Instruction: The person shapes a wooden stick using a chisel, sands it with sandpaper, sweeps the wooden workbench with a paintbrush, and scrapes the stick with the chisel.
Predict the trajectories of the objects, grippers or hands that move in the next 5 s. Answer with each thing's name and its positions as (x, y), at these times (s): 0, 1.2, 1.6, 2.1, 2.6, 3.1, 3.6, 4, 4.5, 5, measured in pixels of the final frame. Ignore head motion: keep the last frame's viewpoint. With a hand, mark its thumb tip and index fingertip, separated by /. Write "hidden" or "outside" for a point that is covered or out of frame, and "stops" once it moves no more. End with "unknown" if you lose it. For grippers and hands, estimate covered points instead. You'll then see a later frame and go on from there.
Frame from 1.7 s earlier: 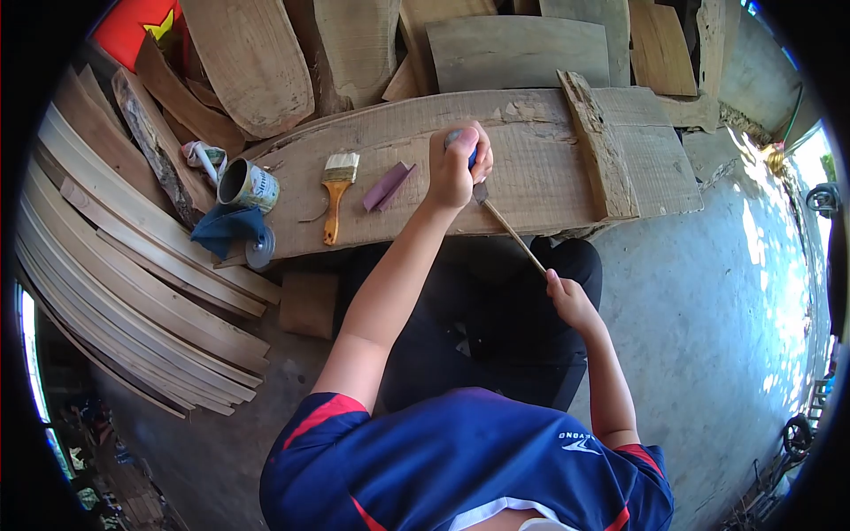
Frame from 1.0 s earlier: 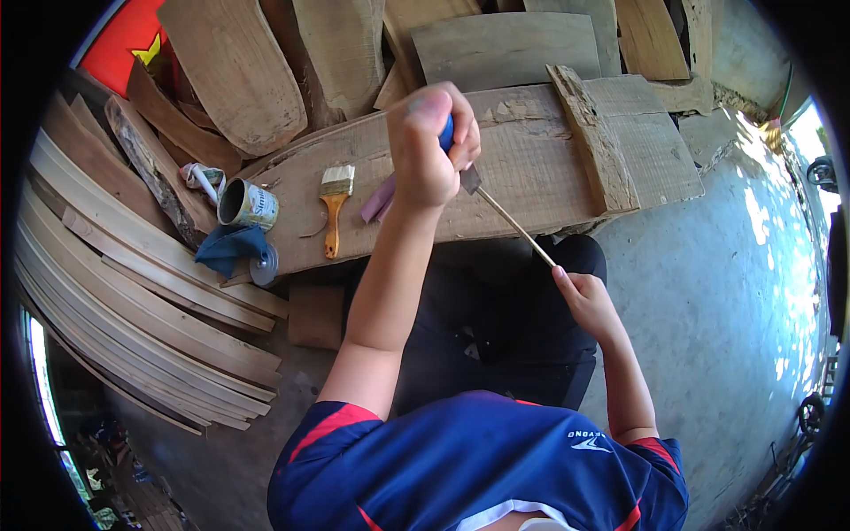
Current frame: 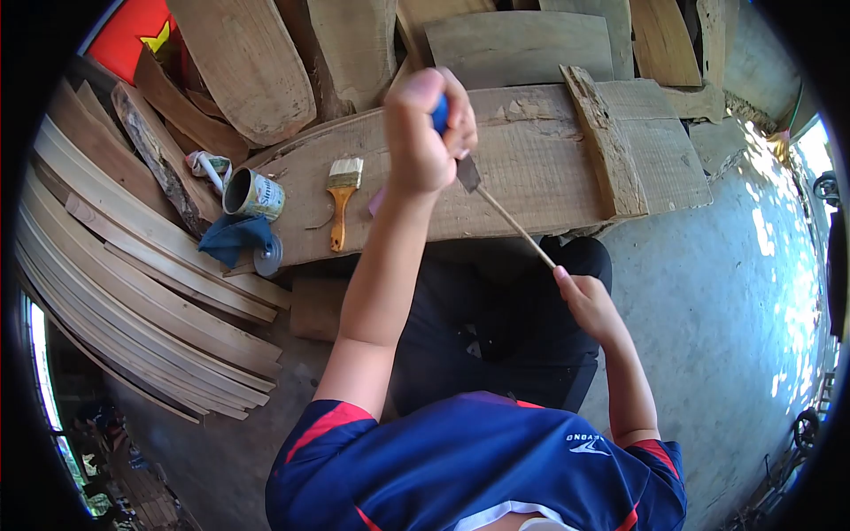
blue-handled chisel: (442, 122) (398, 156) (453, 168) (408, 193) (476, 185) (470, 158) (481, 172) (476, 171) (471, 163) (478, 166)
thin wooden stick: (530, 240) (536, 241) (529, 237) (546, 275) (543, 280) (539, 287) (537, 274) (535, 263) (559, 268) (559, 272)
left hand: (423, 77)/(451, 128) (386, 112)/(434, 157) (435, 132)/(451, 163) (377, 168)/(411, 190) (470, 158)/(480, 189) (460, 122)/(471, 157) (481, 141)/(486, 175) (471, 138)/(480, 172) (460, 127)/(472, 161) (471, 129)/(481, 162)

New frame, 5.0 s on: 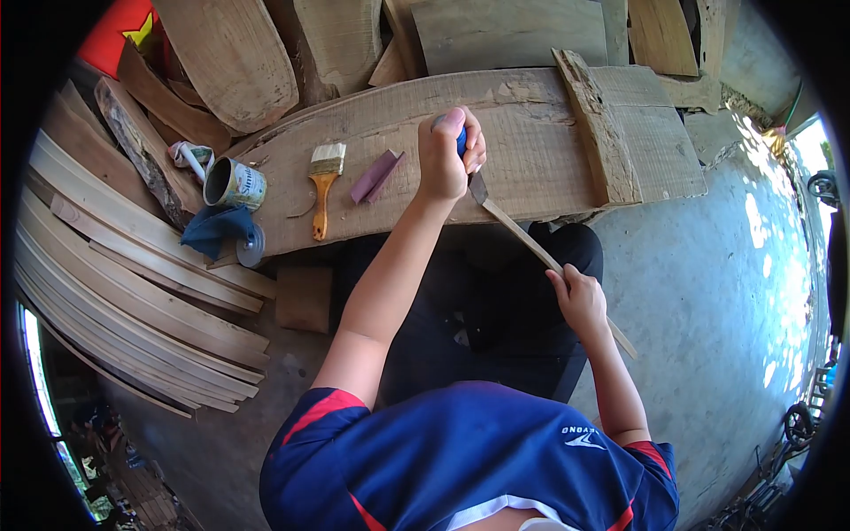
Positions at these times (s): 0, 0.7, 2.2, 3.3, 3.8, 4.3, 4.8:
blue-handled chisel: (464, 150) (446, 119) (475, 150) (456, 149) (455, 147) (460, 143) (476, 155)
thin wooden stick: (549, 260) (558, 251) (530, 243) hidden (527, 247) stops
left hand: (455, 111)/(466, 145) (419, 66)/(452, 114) (468, 105)/(477, 143) (439, 106)/(457, 141) (438, 105)/(455, 139) (446, 102)/(461, 138) (459, 97)/(473, 137)

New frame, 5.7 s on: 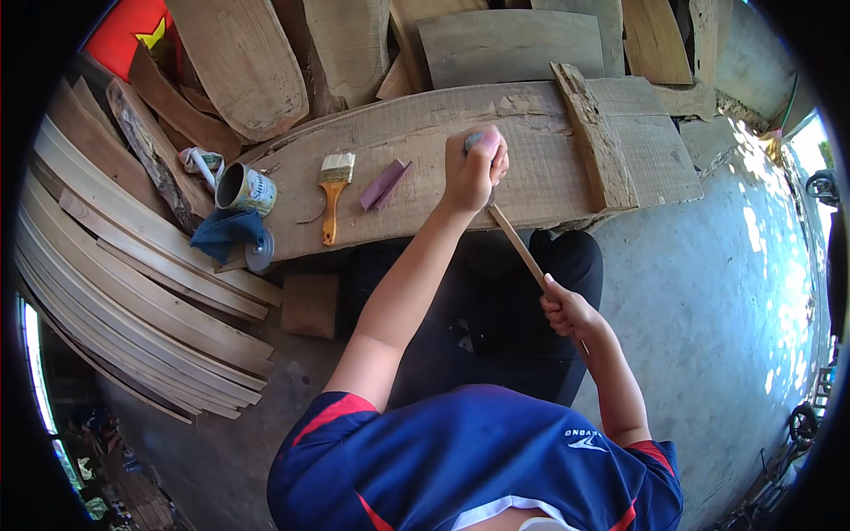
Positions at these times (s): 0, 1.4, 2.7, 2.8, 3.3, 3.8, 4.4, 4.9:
blue-handled chisel: (475, 146) (459, 264) (491, 240) (482, 240) (440, 243) (408, 185) stops
thin wooden stick: (534, 267) (537, 255) (538, 278) (537, 279) (534, 264) (524, 265) (510, 284) (529, 278)
folded purple sandpaper: (385, 185) (385, 185) (385, 185) (385, 185) (385, 185) (385, 185) (389, 176) (459, 220)
left hand: (491, 132)/(494, 164) (456, 299)/(447, 288) (488, 255)/(490, 248) (481, 264)/(479, 252) (445, 268)/(436, 245) (390, 201)/(388, 191) (393, 183)/(386, 171) (453, 239)/(458, 222)
right hand: (549, 274)/(562, 307) (546, 280)/(547, 302) (541, 284)/(539, 308) (541, 281)/(539, 309) (547, 281)/(543, 308) (539, 291)/(544, 309) (515, 298)/(529, 309) (540, 285)/(551, 304)

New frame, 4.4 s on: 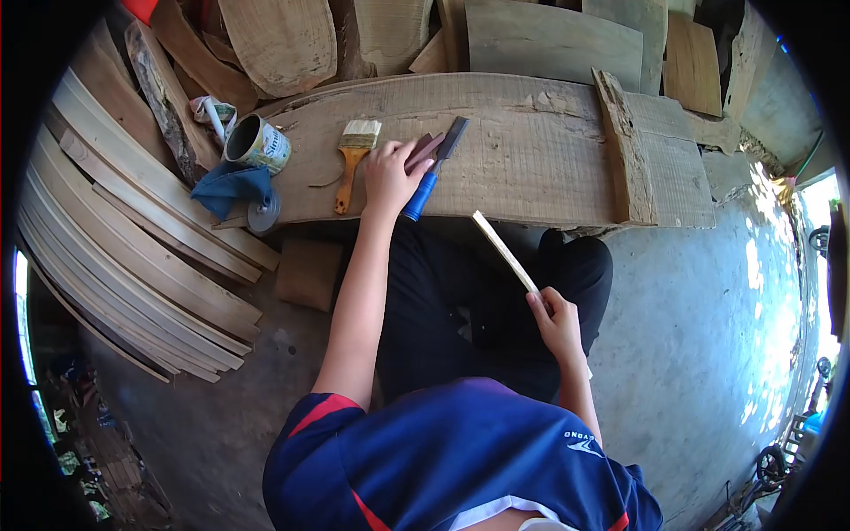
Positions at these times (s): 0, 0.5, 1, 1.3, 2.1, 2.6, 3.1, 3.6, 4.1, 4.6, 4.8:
thin wooden stick: (526, 280) (547, 278) (524, 232) (532, 232) (532, 267) (532, 281) (534, 273) (529, 269) (514, 247) (533, 272) (519, 226)
folded purple sandpaper: (420, 150) (499, 209) (549, 270) (542, 265) (514, 217) (529, 255) (517, 237) (505, 217) (527, 275) (509, 222) (533, 258)
left hand: (421, 158)/(415, 145) (484, 226)/(493, 210) (517, 277)/(544, 265) (521, 273)/(543, 261) (500, 241)/(525, 225) (523, 264)/(530, 253) (507, 254)/(528, 241) (501, 244)/(520, 228) (511, 283)/(537, 271) (502, 249)/(525, 232) (513, 268)/(541, 255)
right hand: (530, 295)/(541, 309) (557, 286)/(563, 306) (544, 281)/(542, 295) (548, 279)/(549, 298) (544, 285)/(540, 307) (542, 289)/(533, 310) (544, 286)/(537, 306) (541, 288)/(535, 307) (539, 298)/(536, 306) (534, 295)/(544, 302) (538, 290)/(548, 298)

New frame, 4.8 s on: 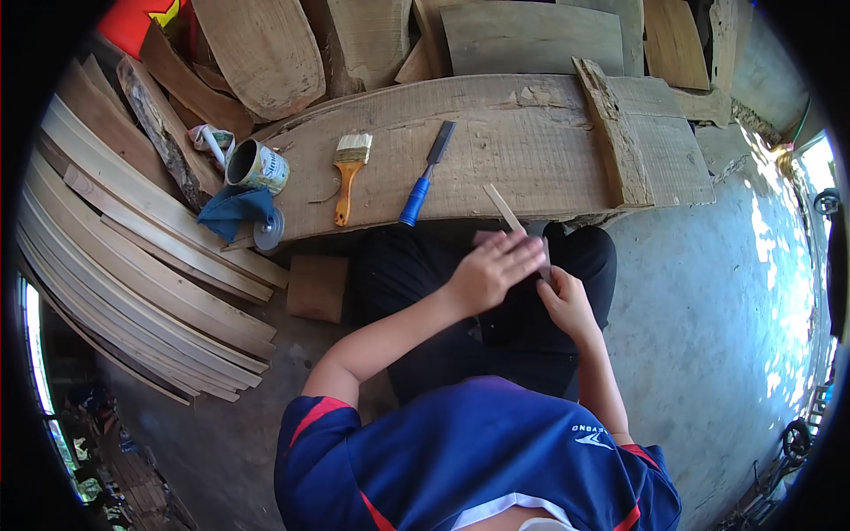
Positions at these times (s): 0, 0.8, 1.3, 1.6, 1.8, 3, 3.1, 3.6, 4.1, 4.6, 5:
thin wooden stick: (513, 220) (530, 262) (526, 256) (531, 258) (527, 260) (524, 260) (504, 227) (517, 260) (521, 269) (524, 272) (529, 276)
folded purple sandpaper: (527, 250) (508, 224) (500, 206) (506, 208) (511, 223) (504, 220) (524, 258) (497, 219) (497, 235) (499, 240) (502, 245)
left hand: (510, 262)/(536, 246) (495, 242)/(521, 231) (491, 227)/(511, 211) (505, 230)/(519, 215) (507, 236)/(523, 223) (504, 242)/(519, 225) (516, 267)/(534, 253) (498, 242)/(511, 225) (497, 255)/(509, 245) (501, 260)/(512, 250) (498, 253)/(512, 245)
right hand: (538, 282)/(549, 289) (527, 275)/(539, 283) (528, 275)/(538, 284) (525, 277)/(537, 291) (520, 271)/(531, 294) (519, 277)/(520, 294) (518, 276)/(523, 294) (516, 284)/(524, 300) (516, 285)/(522, 298) (519, 285)/(529, 300) (521, 282)/(530, 297)

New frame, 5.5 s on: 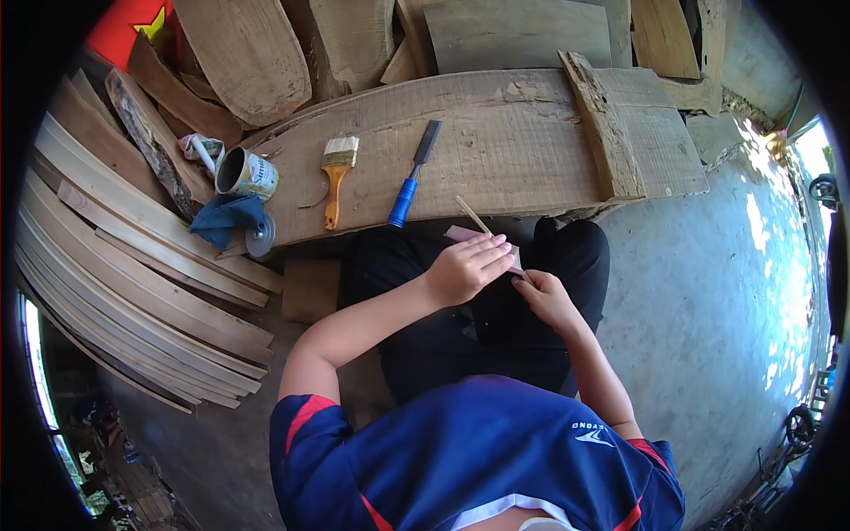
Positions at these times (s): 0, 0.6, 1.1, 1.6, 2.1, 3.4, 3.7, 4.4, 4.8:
thin wooden stick: (481, 223) (517, 269) (519, 272) (485, 219) (513, 251) (513, 248) (514, 250) (516, 254) (520, 253)
folded purple sandpaper: (495, 247) (489, 238) (493, 242) (490, 239) (492, 223) (477, 200) (478, 199) (505, 228) (505, 225)
left hand: (492, 255)/(505, 245) (491, 254)/(501, 243) (487, 252)/(503, 246) (489, 247)/(498, 236) (484, 228)/(498, 219) (486, 223)/(496, 214) (487, 221)/(499, 212) (501, 234)/(511, 223) (498, 229)/(512, 220)
right hand: (514, 280)/(525, 295) (514, 280)/(522, 298) (514, 282)/(520, 299) (512, 264)/(518, 289) (517, 255)/(521, 283) (518, 256)/(524, 284) unknown

